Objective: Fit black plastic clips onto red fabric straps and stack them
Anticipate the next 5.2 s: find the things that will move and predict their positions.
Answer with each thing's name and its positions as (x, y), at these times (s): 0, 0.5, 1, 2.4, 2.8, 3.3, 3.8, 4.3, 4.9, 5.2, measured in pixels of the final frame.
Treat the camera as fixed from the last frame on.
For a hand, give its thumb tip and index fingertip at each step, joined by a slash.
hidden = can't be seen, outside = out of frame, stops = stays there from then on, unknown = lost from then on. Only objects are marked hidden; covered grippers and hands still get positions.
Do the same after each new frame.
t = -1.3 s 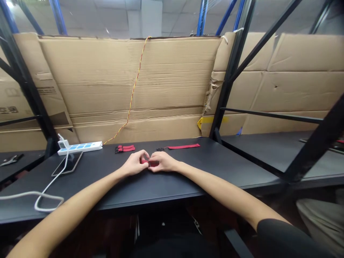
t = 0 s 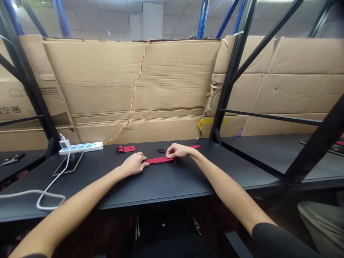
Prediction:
red fabric strap: (160, 160) (174, 155) (178, 152) (184, 150) stops
red fabric strap: (127, 150) (127, 150) (127, 150) (146, 163) (152, 161) (151, 161) (153, 161) (152, 162) (166, 161) (184, 155)
left hand: (148, 164)/(147, 164) (153, 164)/(153, 164) (165, 156)/(167, 157) (146, 169)/(152, 160) (149, 159)/(154, 159) (151, 158)/(152, 161) (152, 165)/(153, 160) (154, 166)/(154, 166) (151, 165)/(151, 165) (157, 164)/(158, 160)
right hand: (170, 158)/(170, 159) (166, 151)/(169, 152) (178, 154)/(179, 152) (149, 170)/(149, 166) (151, 166)/(152, 166) (150, 169)/(153, 168) (153, 166)/(151, 164) (153, 167)/(154, 164) (179, 157)/(179, 158) (196, 154)/(195, 154)

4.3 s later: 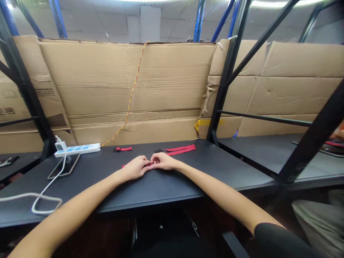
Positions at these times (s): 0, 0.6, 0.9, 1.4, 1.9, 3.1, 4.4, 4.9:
red fabric strap: (149, 164) (163, 164) (181, 157) (182, 155) (184, 154) stops
red fabric strap: (125, 149) (125, 149) (125, 149) (125, 149) (130, 153) (149, 165) (150, 163) (158, 160)
left hand: (152, 168)/(152, 168) (149, 167)/(148, 167) (155, 166)/(156, 162) (158, 157)/(159, 154) (124, 156)/(126, 155) (146, 172)/(149, 165) (150, 169)/(153, 162) (148, 168)/(147, 168)
right hand: (151, 169)/(152, 166) (177, 159)/(176, 160) (194, 156)/(192, 156) (189, 152)/(190, 151) (166, 147)/(167, 147) (147, 173)/(150, 169) (150, 168)/(147, 164) (169, 157)/(167, 157)

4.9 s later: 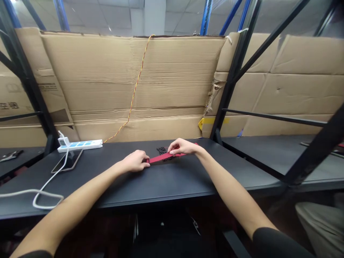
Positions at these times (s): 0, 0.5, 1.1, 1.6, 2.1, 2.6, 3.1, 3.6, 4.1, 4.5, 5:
red fabric strap: (160, 158) (186, 157) (190, 156) (190, 156) (188, 159) (146, 170) (131, 167) (132, 167) (133, 168) (134, 167) (147, 159)
black plastic slider clip: hidden hidden hidden hidden (170, 163) (170, 163) (170, 163) (161, 159) (151, 165) (150, 164) (150, 162)
left hand: (149, 165)/(148, 165) (161, 170)/(161, 168) (159, 160)/(159, 158) (138, 158)/(136, 153) (139, 158)/(137, 153) (140, 155)/(140, 154) (149, 170)/(149, 170) (150, 166)/(149, 169) (152, 164)/(149, 168) (151, 164)/(149, 164) (150, 159)/(149, 162)
right hand: (171, 155)/(169, 154) (198, 157)/(197, 153) (188, 141)/(190, 140) (147, 162)/(147, 158) (185, 162)/(190, 160) (157, 156)/(156, 158) (174, 168)/(171, 161) (164, 161)/(161, 159) (154, 166)/(153, 162) (152, 163)/(153, 160) (151, 161)/(150, 158)

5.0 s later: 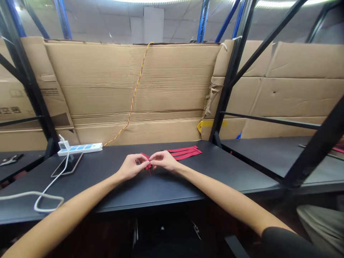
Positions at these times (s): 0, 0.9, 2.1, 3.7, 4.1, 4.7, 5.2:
red fabric strap: (147, 162) (146, 162) (144, 161) (137, 169) (139, 171) (146, 173) (149, 160)
black plastic clip: (166, 167) (166, 167) (166, 167) (137, 152) (139, 156) (141, 158) (142, 158)
left hand: (150, 162)/(149, 165) (150, 163)/(147, 162) (150, 164)/(150, 156) (140, 151)/(132, 156) (142, 154)/(138, 157) (143, 158)/(141, 156) (143, 158)/(143, 155)
right hand: (151, 164)/(150, 162) (149, 169)/(147, 163) (153, 159)/(157, 155) (147, 173)/(152, 171) (148, 174)/(149, 170) (149, 176)/(149, 172) (150, 162)/(154, 167)

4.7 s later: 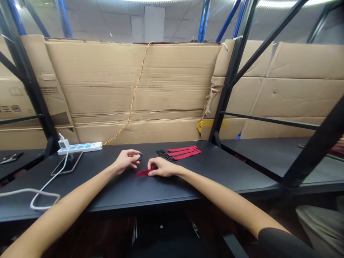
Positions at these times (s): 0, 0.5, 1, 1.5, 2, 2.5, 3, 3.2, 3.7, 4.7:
red fabric strap: (145, 172) (148, 160) (147, 162) (145, 163) (145, 163) (150, 162) (151, 163) (152, 163) (146, 162) (148, 156)
black plastic slider clip: hidden hidden hidden hidden (152, 160) (153, 161) (153, 163) (153, 163) (150, 161) (145, 158)
black plastic clip: (140, 157) (141, 157) (143, 160) (144, 164) (146, 162) hidden hidden hidden hidden hidden
left hand: (143, 157)/(141, 155) (143, 157)/(142, 155) (145, 160)/(146, 158) (137, 155)/(138, 157) (145, 158)/(145, 158) (149, 163)/(148, 165) (149, 163)/(147, 167) (151, 166)/(149, 167) (148, 161)/(145, 162) (147, 162)/(147, 156)
right hand: (149, 176)/(148, 171) (150, 161)/(153, 166) (149, 164)/(155, 169) (149, 163)/(150, 167) (150, 168)/(149, 160) (150, 168)/(148, 159) (150, 168)/(149, 162) (151, 168)/(149, 163) (150, 165)/(145, 160) (155, 156)/(161, 151)

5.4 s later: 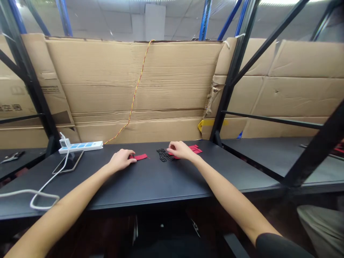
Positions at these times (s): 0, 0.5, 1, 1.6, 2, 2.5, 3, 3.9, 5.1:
red fabric strap: (189, 153) (162, 165) (146, 167) (128, 168) (127, 170) (134, 170) (143, 171) (149, 165) (149, 162)
red fabric strap: (138, 158) (135, 156) (131, 155) stops
black plastic slider clip: (168, 158) (167, 158) (166, 158) (167, 156) (165, 163) (154, 167) stops
left hand: (136, 160)/(136, 156) (146, 160)/(146, 158) unknown
right hand: (167, 150)/(170, 151) (166, 160)/(164, 162) (167, 158)/(168, 158) (169, 162)/(171, 159) (167, 171)/(165, 163) (156, 169)/(153, 165) (155, 170)/(152, 164) (152, 164)/(148, 161) (153, 172)/(147, 165)

